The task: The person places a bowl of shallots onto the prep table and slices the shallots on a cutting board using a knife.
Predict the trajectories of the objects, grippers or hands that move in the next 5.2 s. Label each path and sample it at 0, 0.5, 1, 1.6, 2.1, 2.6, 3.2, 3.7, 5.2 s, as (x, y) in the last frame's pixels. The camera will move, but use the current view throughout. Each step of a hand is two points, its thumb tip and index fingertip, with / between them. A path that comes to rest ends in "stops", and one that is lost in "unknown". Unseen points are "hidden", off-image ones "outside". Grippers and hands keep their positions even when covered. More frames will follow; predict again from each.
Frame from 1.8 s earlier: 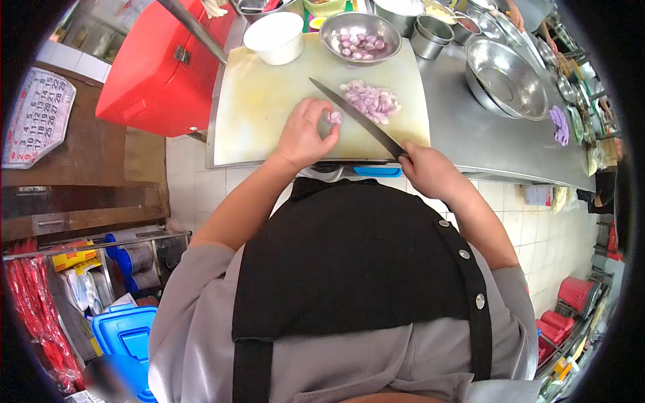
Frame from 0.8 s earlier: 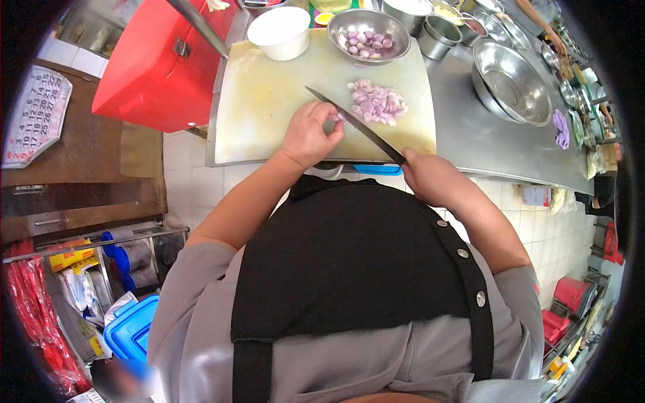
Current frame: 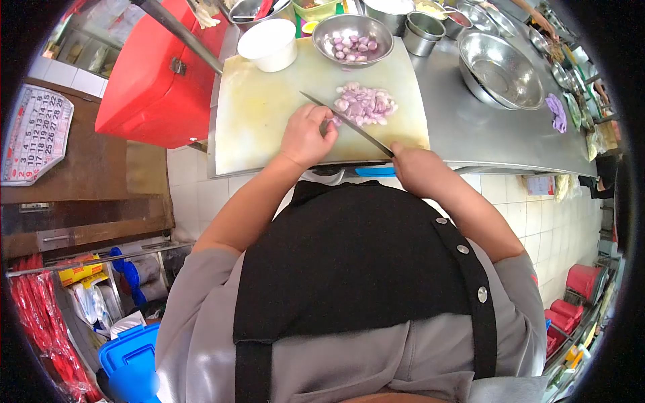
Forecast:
left hand: (329, 124)/(328, 117) (329, 124)/(327, 117) (329, 124)/(327, 119) (333, 127)/(335, 119) (333, 126)/(333, 123) (333, 126)/(333, 124) (332, 126)/(333, 124) (333, 126)/(333, 123) (317, 84)/(310, 70)

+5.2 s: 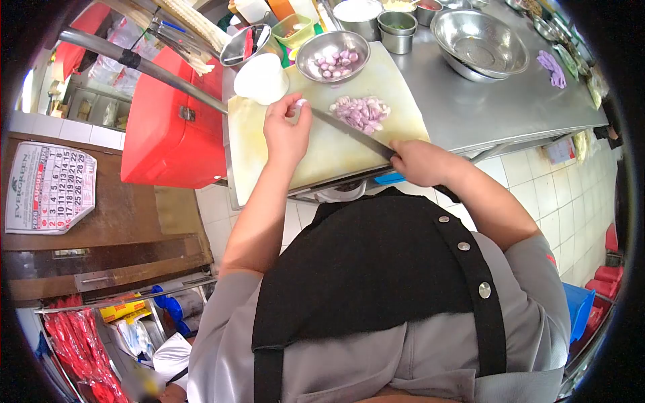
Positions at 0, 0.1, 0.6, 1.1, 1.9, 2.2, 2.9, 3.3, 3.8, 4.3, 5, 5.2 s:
large kitchen knife: (359, 136) (353, 143) (364, 134) (362, 139) (363, 144) (363, 139) (366, 134) (371, 141) (364, 139) (354, 137) (352, 138) (364, 140)
peeled shallot: (300, 103) (304, 110) (333, 136) stops
left hand: (307, 107)/(299, 96) (310, 113)/(301, 104) (332, 142)/(327, 135) (329, 141)/(326, 135) (331, 142)/(328, 137) (333, 142)/(329, 130) (330, 136)/(328, 127) (328, 136)/(326, 131) stops
right hand: (394, 159)/(395, 155) (390, 162)/(391, 157) (404, 158)/(404, 152) (404, 160)/(406, 156) (404, 166)/(407, 163) (400, 161)/(403, 158) (405, 160)/(405, 154) (416, 163)/(416, 157) (408, 161)/(410, 157) (399, 160)/(402, 155) (398, 161)/(397, 157) (407, 161)/(408, 157)

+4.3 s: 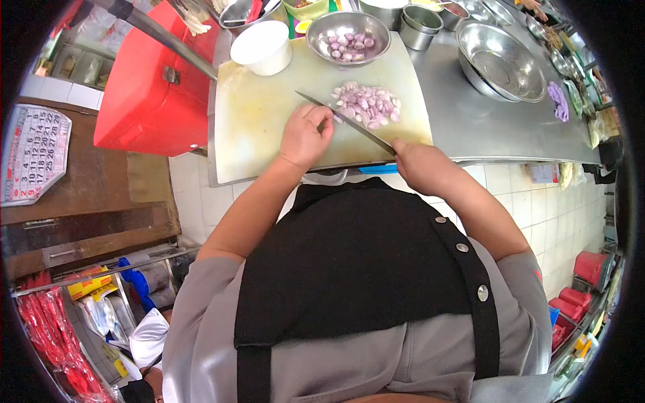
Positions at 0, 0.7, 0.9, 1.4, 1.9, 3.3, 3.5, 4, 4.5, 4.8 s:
large kitchen knife: (358, 127) (355, 128) (369, 132) (356, 120) (359, 129) (372, 128) (373, 126) (378, 129) stops
peeled shallot: hidden hidden hidden hidden hidden hidden (339, 46) (311, 97) (318, 98) (318, 96)
left hand: (328, 122)/(328, 119) (328, 122)/(328, 119) (328, 122)/(329, 119) (328, 121)/(330, 115) (282, 128)/(274, 115) (349, 55)/(348, 47) (336, 56)/(342, 42) (309, 104)/(313, 92) (316, 106)/(320, 96) (315, 103)/(319, 93)

